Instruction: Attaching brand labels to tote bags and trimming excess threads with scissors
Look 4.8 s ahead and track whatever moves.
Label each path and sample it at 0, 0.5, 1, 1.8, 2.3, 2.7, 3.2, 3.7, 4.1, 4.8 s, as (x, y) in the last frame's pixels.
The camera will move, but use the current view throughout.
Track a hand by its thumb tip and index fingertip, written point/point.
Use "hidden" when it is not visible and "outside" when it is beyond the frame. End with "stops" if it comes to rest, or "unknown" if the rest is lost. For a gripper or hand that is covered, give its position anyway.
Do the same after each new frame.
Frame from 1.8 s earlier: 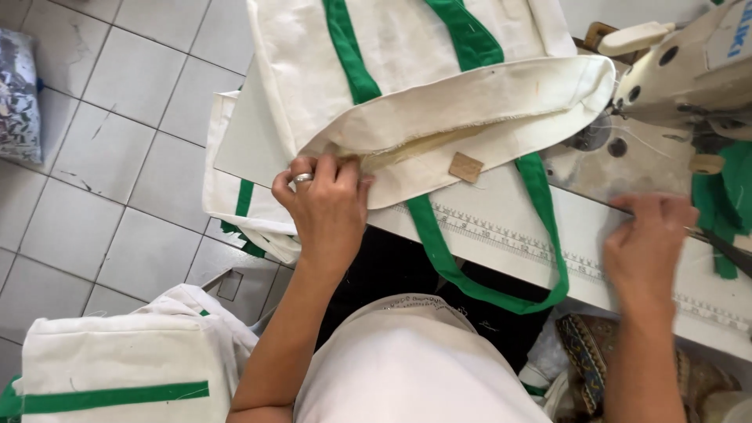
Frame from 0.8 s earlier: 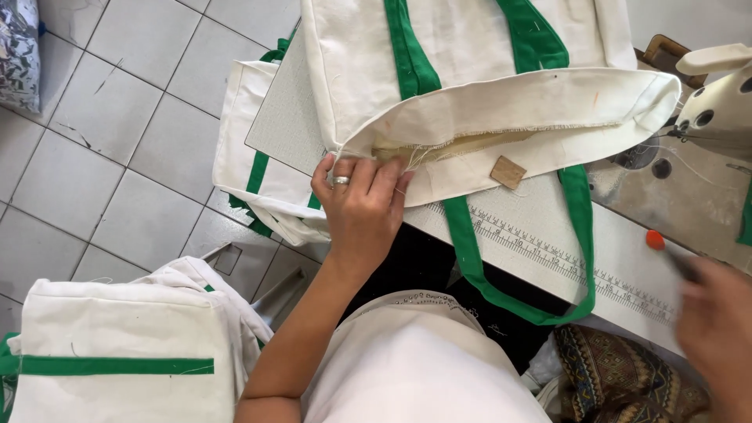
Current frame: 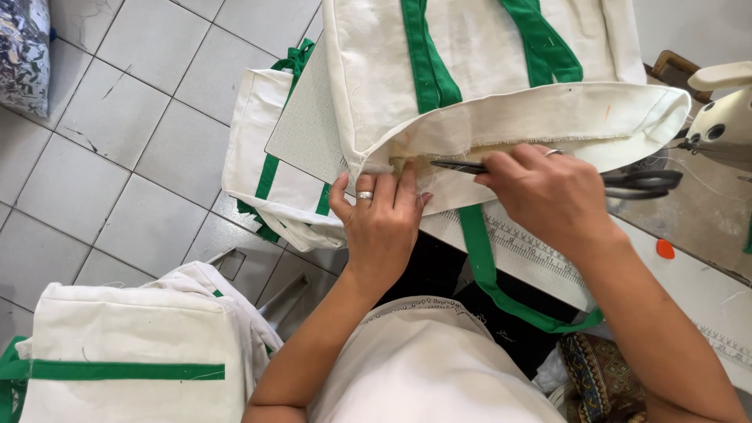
black scissors: (558, 176) (571, 205) (534, 185) (556, 202) (509, 207) (554, 227) (539, 236) (563, 252) (684, 277) (678, 239)
left hand: (429, 190)/(411, 166) (413, 178)/(424, 180) (420, 182)/(430, 182) (415, 202)/(415, 202) (416, 216)/(417, 216) (290, 240)/(291, 241) (356, 179)/(356, 159) (102, 232)/(28, 237) (412, 233)/(390, 231) (529, 182)/(511, 155)
right hand: (482, 173)/(497, 170) (496, 199)/(526, 187) (456, 185)/(471, 177) (476, 212)/(504, 193) (441, 212)/(458, 206) (481, 234)/(505, 212) (468, 242)/(503, 224) (489, 255)/(519, 231) (633, 258)/(637, 245) outside

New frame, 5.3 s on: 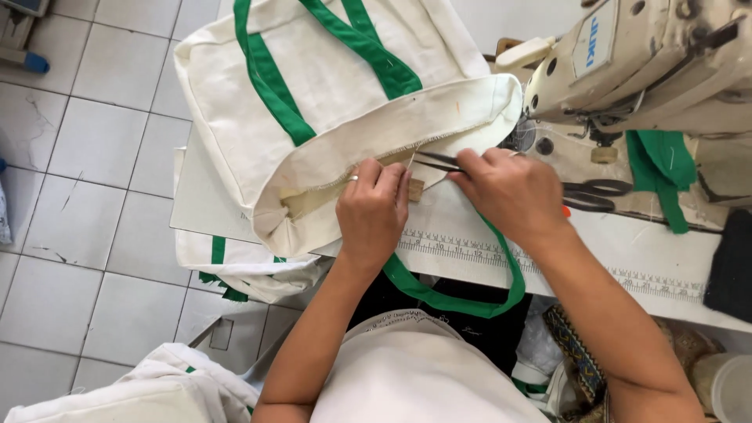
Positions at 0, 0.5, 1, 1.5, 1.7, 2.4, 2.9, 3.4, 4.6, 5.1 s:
white tote bag with green handles: (341, 106) (341, 106) (344, 109) (345, 115) (345, 115) (345, 115) (345, 115) (345, 115) (353, 122) (338, 132)
black scissors: (523, 179) (589, 200) (535, 227) (459, 236) (438, 232) (514, 238) (505, 231) (448, 222) hidden hidden
left hand: (405, 173)/(400, 171) (338, 220)/(340, 218) (341, 206)/(333, 202) (336, 210)/(330, 217) (331, 216)/(327, 225) (361, 192)/(358, 192) (365, 185)/(366, 190) (306, 238)/(312, 241) (399, 273)/(375, 207) (382, 282)/(343, 232)
right hand: (459, 172)/(469, 167) (521, 186)/(527, 174) (471, 220)/(470, 205) (400, 247)/(412, 225) (377, 237)/(383, 225) (455, 231)/(463, 217) (443, 222)/(461, 212) (388, 235)/(403, 207) unknown

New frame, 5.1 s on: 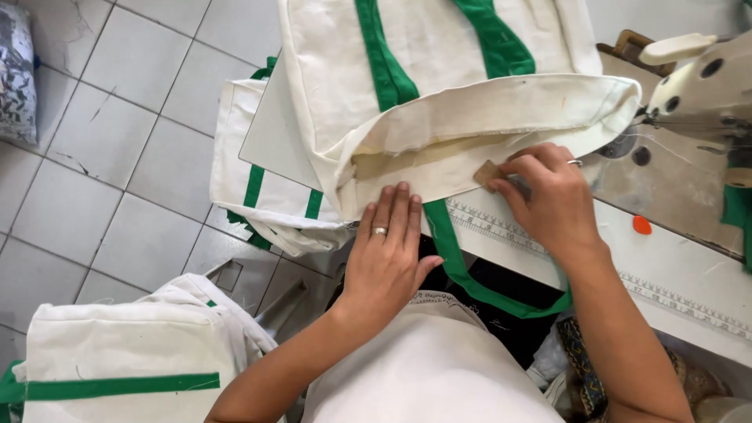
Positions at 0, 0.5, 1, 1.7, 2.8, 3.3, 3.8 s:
small brown rectangular label: (489, 175) (400, 184) (402, 187) (399, 189) hidden hidden (411, 199)
orange tailor's chalk: (642, 224) (642, 224) (642, 224) (642, 224) hidden (395, 184) hidden
left hand: (443, 256)/(419, 197) (440, 247)/(420, 204) (440, 245)/(410, 196) (414, 232)/(406, 195) (407, 243)/(405, 214) (404, 243)/(402, 200) (383, 245)/(372, 228)
right hand: (496, 181)/(504, 169) (407, 173)/(403, 174) (407, 186)/(405, 178) (640, 242)/(662, 207) (391, 182)/(393, 179) (389, 179)/(402, 170) (410, 238)/(413, 183)

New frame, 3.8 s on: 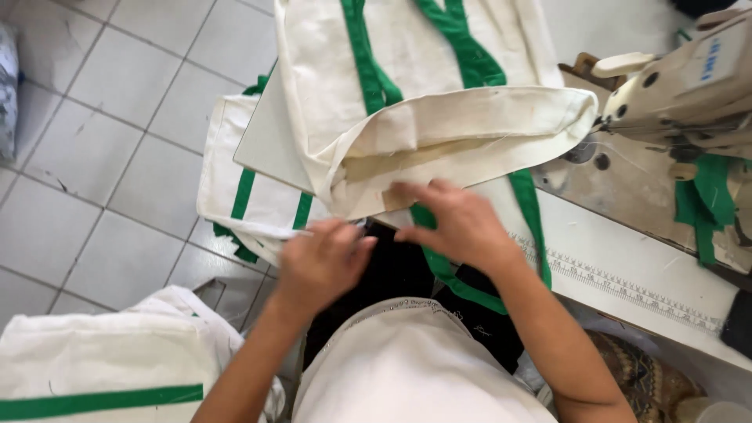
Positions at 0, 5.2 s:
left hand: (371, 243)/(360, 226) (444, 269)/(466, 274)

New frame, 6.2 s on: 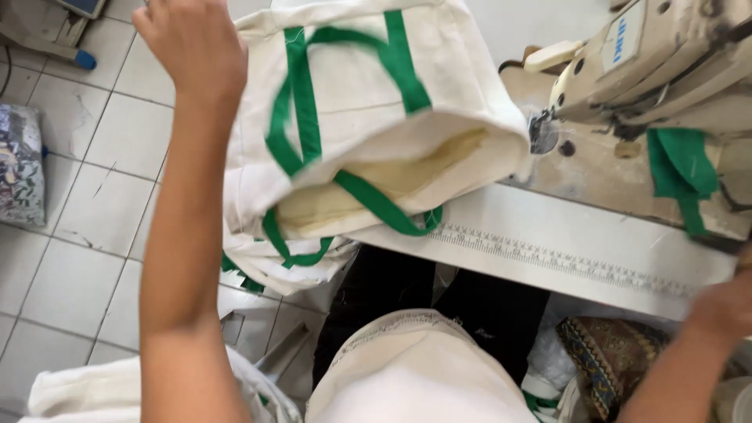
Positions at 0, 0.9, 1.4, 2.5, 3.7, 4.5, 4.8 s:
white tote bag with green handles: (370, 118) (358, 95) (362, 91) (356, 136) (348, 133) (351, 120) (351, 118)
small brown rectangular label: hidden (443, 209) hidden (383, 297) (435, 232) (417, 225) (421, 216)
left hand: (206, 33)/(217, 30) (381, 180)/(380, 166) (413, 281)/(406, 280) (341, 228)/(344, 217) (379, 205)/(361, 191) (383, 203)/(374, 194) (400, 195)/(384, 169)
right hand: (748, 278)/(746, 275) (441, 209)/(458, 214) (430, 192)/(437, 203) (385, 293)/(393, 287) (440, 230)/(453, 236) (419, 225)/(430, 227) (423, 214)/(438, 218)

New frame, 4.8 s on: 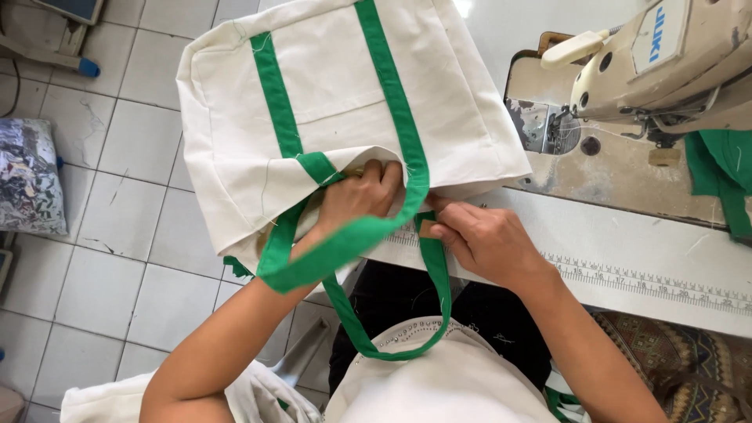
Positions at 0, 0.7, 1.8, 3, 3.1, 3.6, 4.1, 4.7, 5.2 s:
white tote bag with green handles: (350, 123) (342, 119) (337, 130) (339, 128) (338, 128) (337, 129) (338, 127) (354, 120) (360, 104)
small brown rectangular label: (430, 229) (445, 176) hidden (444, 179) (444, 179) hidden hidden hidden (473, 157)
left hand: (407, 203)/(388, 175) (432, 227)/(437, 208) (400, 205)/(425, 192) (394, 205)/(411, 203) (398, 205)/(416, 202) (401, 209)/(425, 201) (410, 199)/(438, 190) (298, 249)/(334, 240) (306, 207)/(323, 188)
right hand: (431, 228)/(448, 231) (447, 162)/(454, 183) (437, 177)/(439, 166) (455, 167)/(461, 164) (455, 165)/(461, 165) (454, 166)/(455, 163) (441, 188)/(440, 168) (472, 164)/(478, 157) (461, 171)/(475, 163)

